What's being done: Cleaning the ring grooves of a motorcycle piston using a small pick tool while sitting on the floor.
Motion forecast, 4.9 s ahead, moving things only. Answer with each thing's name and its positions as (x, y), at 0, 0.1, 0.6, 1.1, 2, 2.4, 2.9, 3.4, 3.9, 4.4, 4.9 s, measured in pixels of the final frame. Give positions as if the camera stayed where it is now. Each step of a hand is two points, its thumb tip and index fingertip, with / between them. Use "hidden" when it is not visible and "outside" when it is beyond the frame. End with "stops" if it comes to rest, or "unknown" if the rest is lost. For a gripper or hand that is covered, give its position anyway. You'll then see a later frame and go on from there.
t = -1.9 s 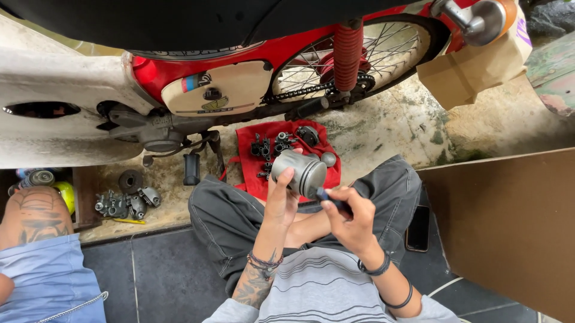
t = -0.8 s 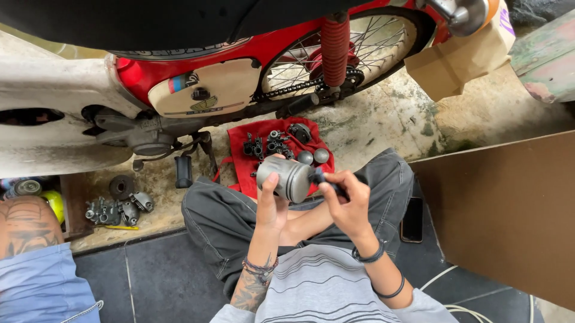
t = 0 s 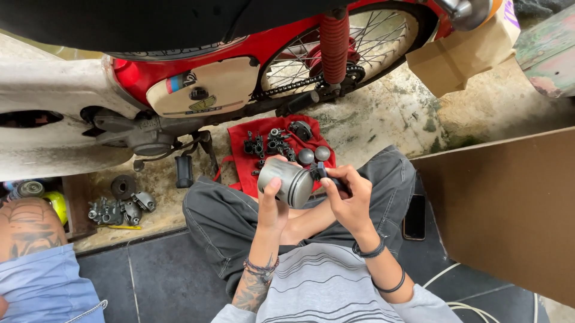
silver motorcycle piston: (286, 182) (285, 181) (286, 180) (290, 180) (290, 178) (291, 175) (289, 172) (282, 172) (281, 173) (285, 177) (308, 175)
small blue-handled cleaning brush: (336, 180) (335, 183) (337, 182) (338, 184) (337, 181) (335, 183) (336, 187) (325, 195) (325, 198) (332, 187) (353, 190)
left hand: (278, 178)/(285, 160) (276, 176)/(282, 158) (280, 174)/(287, 160) (284, 173)/(290, 157) (284, 172)/(289, 155) (286, 171)/(284, 154) (288, 171)/(280, 149) (271, 168)/(277, 152) (273, 170)/(276, 151) (279, 171)/(281, 154) (305, 168)/(308, 152)
right hand: (324, 176)/(325, 174) (322, 180)/(325, 177) (325, 177)/(327, 174) (330, 181)/(333, 177) (324, 177)/(329, 172) (325, 181)/(328, 177) (323, 185)/(329, 179) (312, 192)/(314, 186) (312, 195)/(316, 190) (321, 185)/(325, 180) (344, 186)/(346, 184)

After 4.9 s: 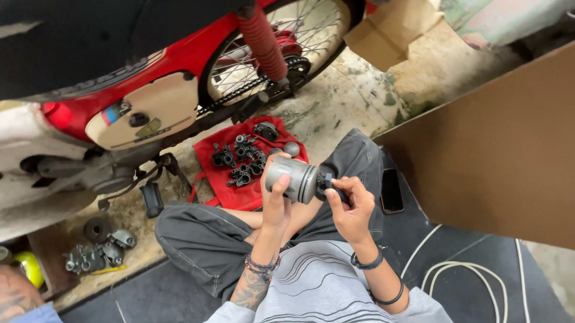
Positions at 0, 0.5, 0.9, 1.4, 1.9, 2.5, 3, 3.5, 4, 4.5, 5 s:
silver motorcycle piston: (292, 179) (301, 181) (301, 183) (306, 186) (321, 185) (320, 175) (318, 177) (314, 183) (310, 179) (306, 173) (297, 169)
small blue-handled cleaning brush: (339, 190) (347, 196) (350, 189) (348, 207) (366, 207) (363, 196) (361, 189) (360, 181) (358, 180) (352, 190) (341, 193)
left hand: (287, 173)/(291, 156) (291, 174)/(298, 160) (294, 175)/(301, 160) (294, 176)/(301, 160) (317, 185)/(317, 165) (322, 168)/(322, 154) (322, 175)/(318, 158) (321, 184)/(314, 161) (317, 182)/(308, 158) (310, 171)/(305, 152) (303, 167)/(297, 150)
right hand: (330, 187)/(332, 185) (336, 191)/(337, 186) (339, 186)/(341, 181) (338, 203)/(341, 198) (359, 202)/(361, 199) (350, 192)/(354, 187) (349, 184)/(352, 180) (351, 176)/(353, 173) (349, 176)/(351, 173) (344, 186)/(344, 183) (330, 190)/(333, 186)

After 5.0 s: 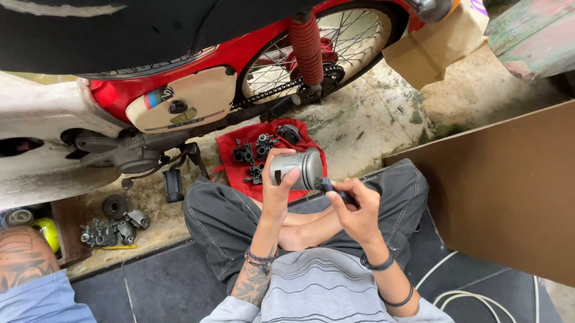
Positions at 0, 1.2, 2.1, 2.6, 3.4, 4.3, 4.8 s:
silver motorcycle piston: (296, 170) (302, 173) (301, 176) (298, 171) (306, 178) stops
small blue-handled cleaning brush: (341, 194) (345, 193) (349, 190) (344, 194) (353, 182) stops
left hand: (303, 169)/(296, 152) (306, 171)/(299, 154) (304, 173)/(300, 156) (302, 168)/(296, 152) (309, 176)/(307, 157) (301, 170)/(303, 157) (297, 168)/(303, 157)
right hand: (330, 191)/(333, 187) (333, 190)/(336, 186) (335, 187)/(337, 185) (331, 192)/(333, 188) (343, 179)/(344, 175) (341, 171)/(342, 167) (340, 175)/(340, 173)

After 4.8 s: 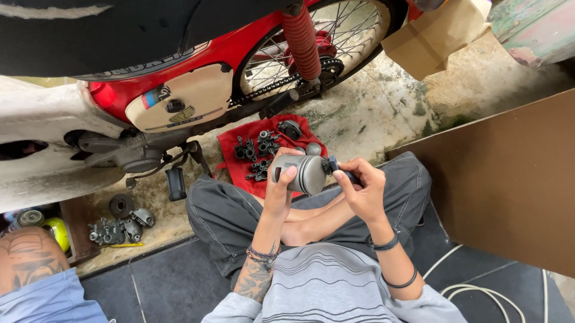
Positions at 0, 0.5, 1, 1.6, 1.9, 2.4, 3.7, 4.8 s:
silver motorcycle piston: (299, 174) (301, 171) (300, 176) (311, 181) (311, 182) (312, 180) (316, 172) (314, 180)
small blue-handled cleaning brush: (348, 174) (344, 177) (346, 173) (361, 152) (358, 151) (355, 142) (360, 157) (356, 164)
left hand: (294, 164)/(300, 153) (311, 171)/(300, 153) (309, 177)/(301, 157) (324, 186)/(311, 161) (326, 189)/(314, 163) (304, 168)/(308, 159) (320, 182)/(309, 154) (321, 182)/(317, 175)
right hand: (337, 170)/(338, 168) (332, 174)/(334, 171) (336, 169)/(336, 167) (328, 181)/(338, 175) (329, 191)/(336, 185) (335, 153)/(343, 153) (345, 164)/(354, 157) (342, 177)/(350, 167)

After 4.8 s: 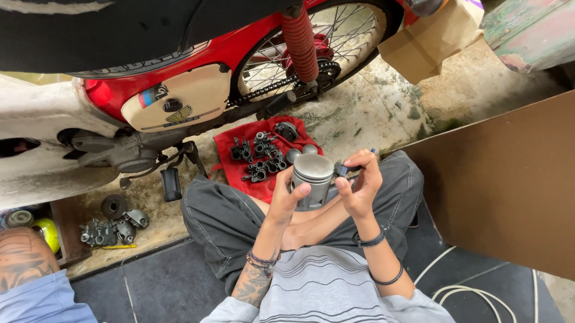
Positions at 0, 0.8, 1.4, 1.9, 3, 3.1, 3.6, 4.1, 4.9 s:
silver motorcycle piston: (312, 180) (311, 184) (313, 184) (307, 172) (304, 169) (309, 175) (308, 174) (311, 174) (302, 168)
small blue-handled cleaning brush: (354, 165) (353, 171) (354, 169) (344, 183) (341, 185) (352, 176) (350, 177) (351, 178) (337, 185)
left hand: (319, 182)/(315, 175) (323, 181)/(317, 178) (303, 180)/(326, 165) (303, 163)/(311, 147) (302, 170)/(299, 143) (308, 174)/(306, 146) (304, 171)/(304, 146) (308, 171)/(307, 146) (296, 164)/(298, 144)
right hand: (340, 178)/(347, 168) (338, 181)/(347, 171) (343, 176)/(347, 167) (320, 195)/(337, 182) (310, 204)/(328, 190) (321, 194)/(338, 180) (320, 193)/(336, 179) (322, 195)/(338, 182) (307, 204)/(324, 192)

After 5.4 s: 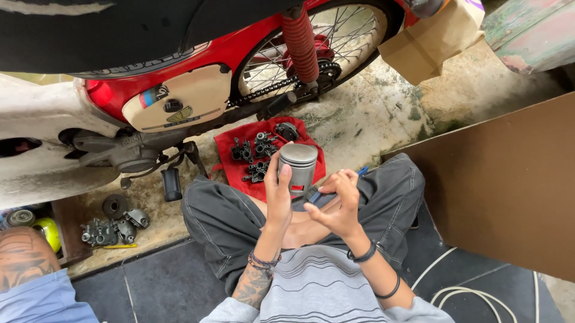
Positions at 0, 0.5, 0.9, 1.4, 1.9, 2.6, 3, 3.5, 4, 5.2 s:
silver motorcycle piston: (297, 168) (301, 168) (308, 169) (309, 178) (310, 179) (310, 179) (301, 173) (303, 172) (300, 168) (299, 176)
small blue-handled cleaning brush: (335, 188) (339, 186) (343, 181) (352, 169) (350, 175) (352, 171) (346, 178) (344, 179) (337, 188) (350, 180)
left hand: (290, 161)/(291, 146) (293, 160)/(298, 145) (301, 159)/(309, 145) (320, 178)/(318, 159) (313, 185)/(315, 156) (315, 183)/(311, 152) (303, 180)/(300, 148) (301, 177)/(300, 146) (300, 173)/(294, 139) (296, 180)/(298, 148)
right hand: (303, 204)/(320, 192) (310, 202)/(327, 190) (314, 198)/(331, 187) (332, 181)/(344, 172) (325, 197)/(340, 181) (335, 178)/(345, 170) (317, 194)/(334, 181) (319, 196)/(334, 183) (306, 217)/(323, 199) (319, 198)/(336, 184)

